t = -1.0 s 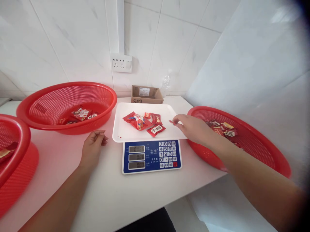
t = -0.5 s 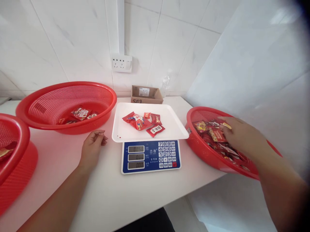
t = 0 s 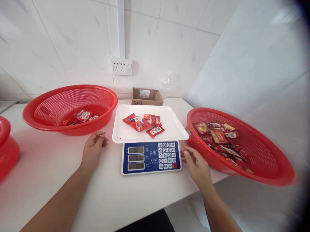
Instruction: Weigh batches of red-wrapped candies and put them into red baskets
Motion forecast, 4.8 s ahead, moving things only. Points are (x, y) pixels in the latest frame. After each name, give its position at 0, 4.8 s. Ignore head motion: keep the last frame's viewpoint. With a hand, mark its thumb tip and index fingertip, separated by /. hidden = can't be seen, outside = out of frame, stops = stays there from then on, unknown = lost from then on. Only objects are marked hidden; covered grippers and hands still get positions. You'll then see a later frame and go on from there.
right hand: (185, 151)/(183, 147) (184, 140)/(174, 137)

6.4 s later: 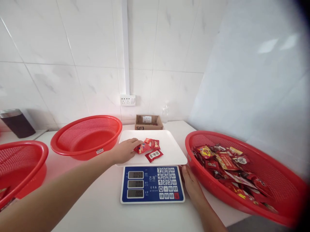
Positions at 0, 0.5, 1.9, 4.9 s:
bunch of red candy packets: (141, 148) (102, 125) (84, 148) (84, 148)
bunch of red candy packets with white labels: (154, 150) (154, 150) (159, 142) (96, 142)
left hand: (135, 151)/(144, 144) (97, 127)/(103, 119) (168, 147)/(163, 142) (106, 166)/(109, 160)
right hand: (183, 165)/(176, 165) (182, 165)/(175, 163) (182, 165)/(176, 164) (188, 130)/(189, 121)

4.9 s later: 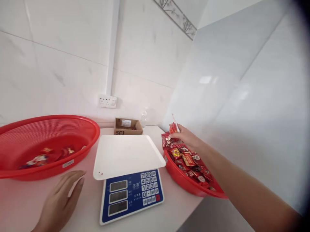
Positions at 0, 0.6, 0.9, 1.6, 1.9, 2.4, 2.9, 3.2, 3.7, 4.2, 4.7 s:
dark red candy packet: (168, 141) (106, 161) (106, 161) (106, 161) (106, 161) (106, 161) (108, 165) (109, 167) (94, 180) (69, 202) (61, 188)
red and white candy packet: (169, 138) (118, 151) stops
small orange-red candy: (173, 130) (132, 138) (131, 143) (126, 166) stops
red and yellow candy packet: (174, 135) (134, 146) (133, 150) (132, 155) (134, 147) (133, 149) stops
long pink candy packet: (175, 124) (132, 131) (129, 136) (133, 139) (136, 133) (134, 139) (100, 166) (99, 164) (102, 172) (82, 173) (112, 159)
left hand: (80, 184)/(83, 176) (77, 181)/(82, 174) (77, 180)/(82, 174) (79, 181)/(83, 174) (79, 180)/(83, 174) (79, 180)/(83, 174) (77, 180)/(81, 175) (78, 179)/(81, 175) (78, 180)/(82, 175) (80, 198)/(78, 177) (75, 182)/(77, 178)
right hand: (169, 136)/(168, 128) (126, 143)/(128, 136) (124, 149)/(130, 146) (129, 152)/(132, 148) (133, 143)/(133, 139) (136, 148)/(138, 147) (117, 164)/(108, 164) (113, 162)/(108, 161) (116, 162)/(109, 163) (70, 201)/(76, 188) (119, 159)/(120, 142)

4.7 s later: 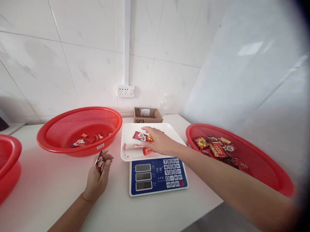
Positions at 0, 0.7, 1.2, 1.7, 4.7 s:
red plastic basket: (7, 164) (7, 164) (7, 164) (7, 164) (92, 132)
dark red candy packet: (100, 163) (102, 161) (150, 227) hidden hidden
left hand: (108, 160)/(110, 157) (109, 159)/(112, 159) outside/(152, 227) (152, 219)/(153, 206) (77, 135)/(81, 126)
right hand: (143, 144)/(142, 129) (179, 148)/(172, 143) (155, 228)/(152, 227) (235, 150)/(241, 144) (182, 165)/(178, 164)

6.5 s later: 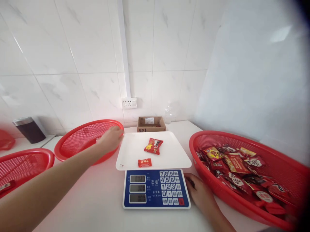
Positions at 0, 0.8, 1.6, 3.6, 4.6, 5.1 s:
red and yellow candy packet: (154, 146) (158, 145) (98, 146) stops
pair of red candy packets: hidden hidden hidden (154, 140) (144, 147) (144, 147)
left hand: (125, 136)/(125, 136) (162, 151)/(159, 144) (105, 150)/(110, 142) (111, 168)/(112, 167) stops
right hand: (185, 177)/(180, 177) (185, 178)/(181, 177) (184, 177)/(180, 176) (159, 139)/(164, 142) unknown

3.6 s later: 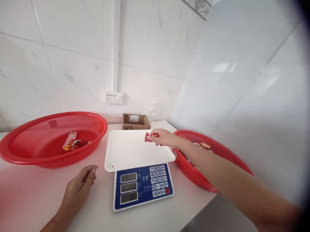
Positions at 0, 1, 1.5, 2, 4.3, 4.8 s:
pair of red candy packets: (151, 137) (142, 145) stops
red candy packet with white label: hidden hidden hidden (191, 149) (139, 154) (139, 154)

